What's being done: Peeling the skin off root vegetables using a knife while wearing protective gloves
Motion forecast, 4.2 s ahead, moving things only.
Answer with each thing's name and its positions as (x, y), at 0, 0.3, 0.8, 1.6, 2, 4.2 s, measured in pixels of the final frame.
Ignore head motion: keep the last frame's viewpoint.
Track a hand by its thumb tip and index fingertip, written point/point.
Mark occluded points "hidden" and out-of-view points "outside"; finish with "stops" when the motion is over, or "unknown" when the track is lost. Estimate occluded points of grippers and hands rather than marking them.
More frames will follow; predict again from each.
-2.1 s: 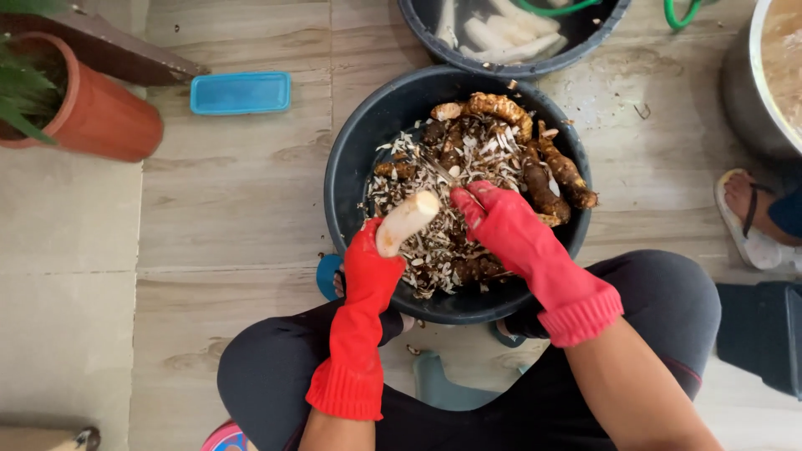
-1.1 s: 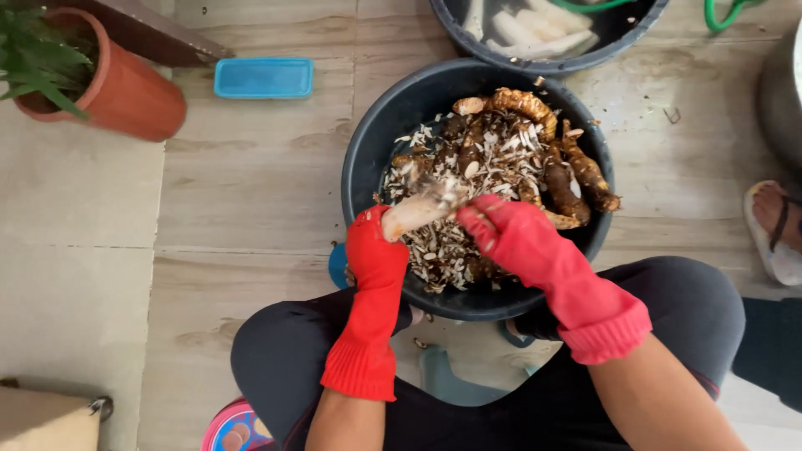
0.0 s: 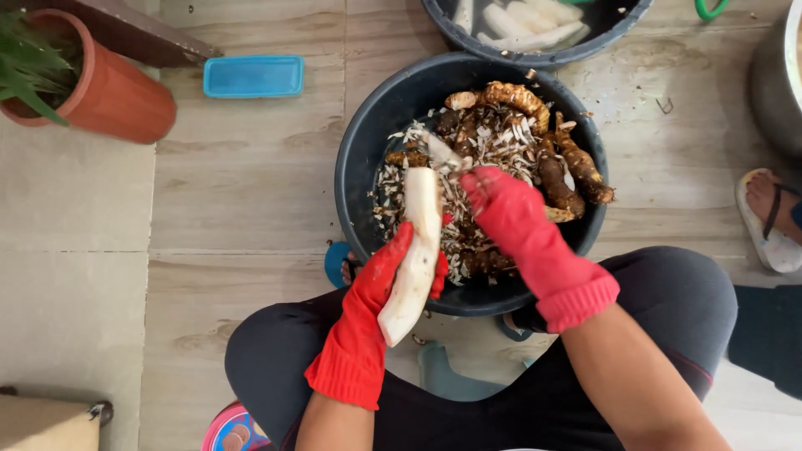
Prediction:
long peeled white root: (417, 254) (410, 250) (393, 231) (407, 233) (426, 220) hidden
yellow-handled peeling knife: (452, 160) (435, 197) (431, 200) (445, 190) (489, 200) hidden
left hand: (404, 217)/(449, 256) (397, 216)/(445, 252) (380, 219)/(400, 240) (383, 206)/(427, 214) (437, 220)/(430, 203) (398, 188)/(392, 174)
right hand: (458, 192)/(464, 185) (451, 213)/(451, 202) (446, 218)/(446, 210) (454, 212)/(460, 204) (512, 222)/(521, 207) unknown

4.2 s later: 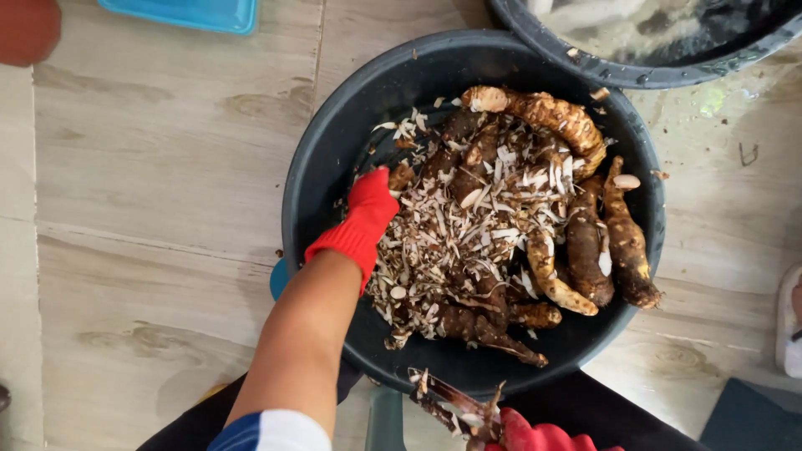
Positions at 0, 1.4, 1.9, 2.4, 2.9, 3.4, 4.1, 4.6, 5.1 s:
yellow-handled peeling knife: hidden (465, 351) (537, 348) (453, 329) (462, 274) (461, 327) (471, 280) (391, 348) (439, 304)
short stubby root piece: (399, 178) outside outside outside outside outside outside (390, 444) outside
left hand: (390, 200)/(385, 178) (398, 376)/(369, 279) outside/(455, 370) (448, 379)/(425, 337) (425, 346)/(406, 316) (364, 333)/(403, 302) (359, 327)/(404, 300) (359, 307)/(399, 287) (372, 323)/(416, 311)

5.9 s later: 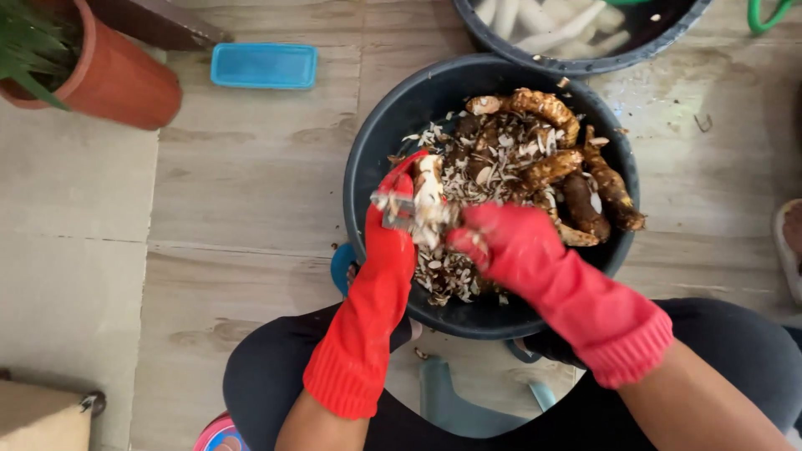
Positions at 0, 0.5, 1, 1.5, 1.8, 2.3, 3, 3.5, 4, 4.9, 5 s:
yellow-handled peeling knife: (424, 215) (457, 229) (471, 172) (459, 218) (448, 216) (438, 201) (477, 130) (456, 171) (443, 184) (414, 222) (411, 224)
short stubby root piece: (429, 198) (396, 184) (412, 188) (402, 181) (400, 181) (418, 196) (451, 222) (428, 205) (428, 207) (416, 196) (412, 197)
left hand: (409, 188)/(430, 199) (374, 164)/(375, 138) (385, 172)/(400, 156) (380, 164)/(378, 131) (376, 167)/(368, 140) (396, 177)/(409, 167) (444, 187)/(453, 173) (413, 176)/(417, 161) (404, 185)/(424, 175) (395, 202)/(403, 185) (400, 181)/(419, 163)
right hand: (449, 241)/(463, 231) (472, 255)/(480, 230) (486, 210)/(500, 189) (484, 246)/(490, 221) (471, 234)/(480, 224) (466, 239)/(471, 214) (493, 176)/(506, 169) (484, 212)/(478, 205) (465, 220)/(480, 212) (444, 248)/(456, 229) (435, 247)/(459, 237)

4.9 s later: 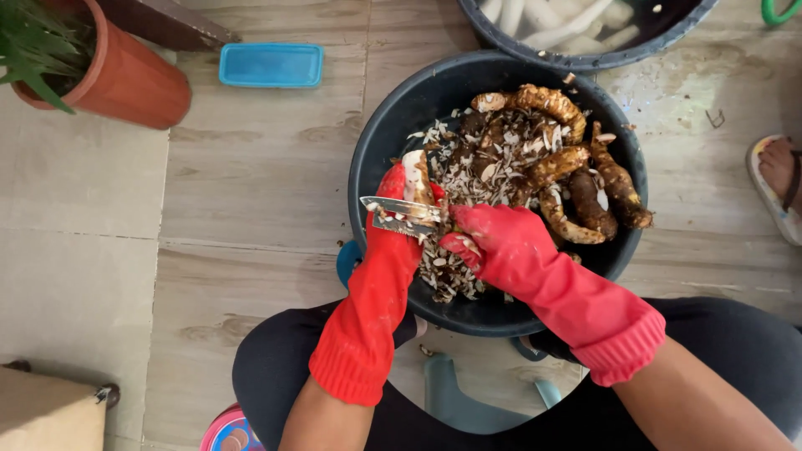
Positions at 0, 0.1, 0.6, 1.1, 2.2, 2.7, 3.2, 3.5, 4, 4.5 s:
yellow-handled peeling knife: (414, 215) (411, 218) (426, 186) (420, 190) (460, 142) (443, 170) (443, 167) (474, 152) (446, 179) (452, 193)
short stubby root piece: (419, 190) (413, 191) (426, 196) (425, 192) (435, 206) (434, 204) (438, 211) (435, 191) (424, 189) (412, 184)
left hand: (397, 197)/(405, 180) (402, 176)/(420, 157) (401, 172)/(415, 159) (412, 166)/(427, 152) (416, 180)/(427, 168) (407, 192)/(414, 170) (414, 188)/(427, 165) (418, 165)/(427, 147) (400, 168)/(409, 151) (395, 161)/(407, 140)
right hand: (443, 241)/(456, 223) (435, 241)/(460, 231) (459, 227)/(467, 212) (451, 216)/(463, 205) (482, 184)/(483, 191) (466, 199)/(486, 199) (468, 221)/(469, 198) (497, 198)/(496, 192) (491, 198)/(487, 194) (487, 226)/(489, 222)

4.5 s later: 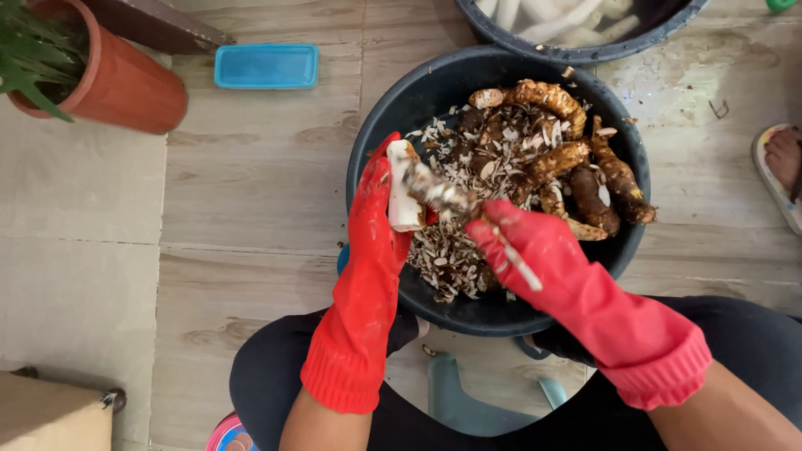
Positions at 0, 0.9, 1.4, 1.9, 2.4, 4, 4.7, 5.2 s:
yellow-handled peeling knife: (445, 195) (465, 137) (474, 132) (466, 132) (470, 144) (417, 212) (467, 131) (426, 194)
short stubby root piece: (405, 187) (439, 205) (441, 211) (428, 201) (425, 201) (419, 195) (430, 216) (418, 203)
left hand: (386, 164)/(399, 142) (413, 183)/(432, 158) (415, 181)/(434, 152) (409, 175)/(421, 146) (391, 174)/(419, 142) (379, 220)/(371, 197) (410, 180)/(428, 168) (396, 179)/(400, 159)
right hand: (482, 227)/(484, 223) (485, 183)/(496, 175) (484, 184)/(498, 173) (494, 183)/(505, 178) (508, 189)/(495, 176) (456, 240)/(464, 229) (487, 181)/(502, 173) (462, 229)/(469, 222)

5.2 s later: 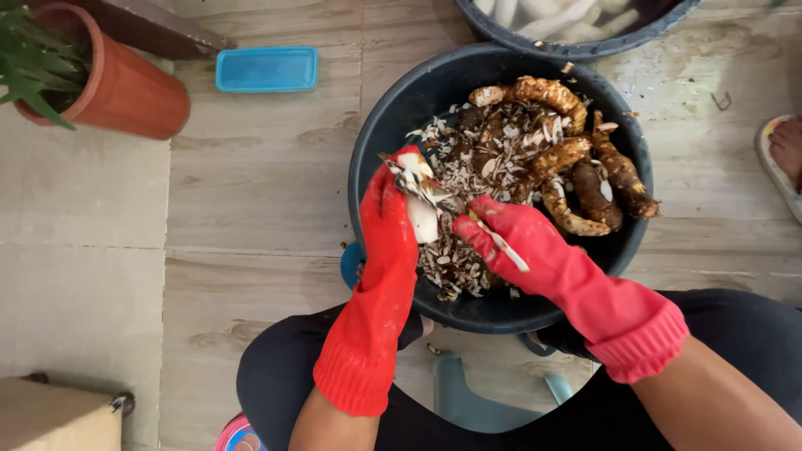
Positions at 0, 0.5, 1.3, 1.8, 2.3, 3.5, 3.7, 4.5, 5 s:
yellow-handled peeling knife: (427, 189) (479, 145) (427, 181) (408, 219) (411, 214) (461, 161) (451, 181) (410, 222) (418, 204)
short stubby root piece: (420, 198) (430, 220) (409, 197) (412, 197) (416, 204) (414, 198) (409, 186) (411, 196) (401, 195)
left hand: (397, 175)/(401, 155) (410, 183)/(430, 173) (391, 174)/(419, 175) (404, 186)/(437, 173) (392, 172)/(413, 151) (385, 170)/(419, 158) (385, 167)/(420, 165) (389, 175)/(407, 157) (375, 168)/(394, 148)
right hand: (463, 223)/(471, 217) (479, 195)/(484, 200) (481, 206)/(476, 202) (441, 238)/(465, 236) (444, 237)/(456, 230) (489, 199)/(499, 180) (487, 204)/(490, 191) (438, 250)/(454, 235) (453, 230)/(460, 229)

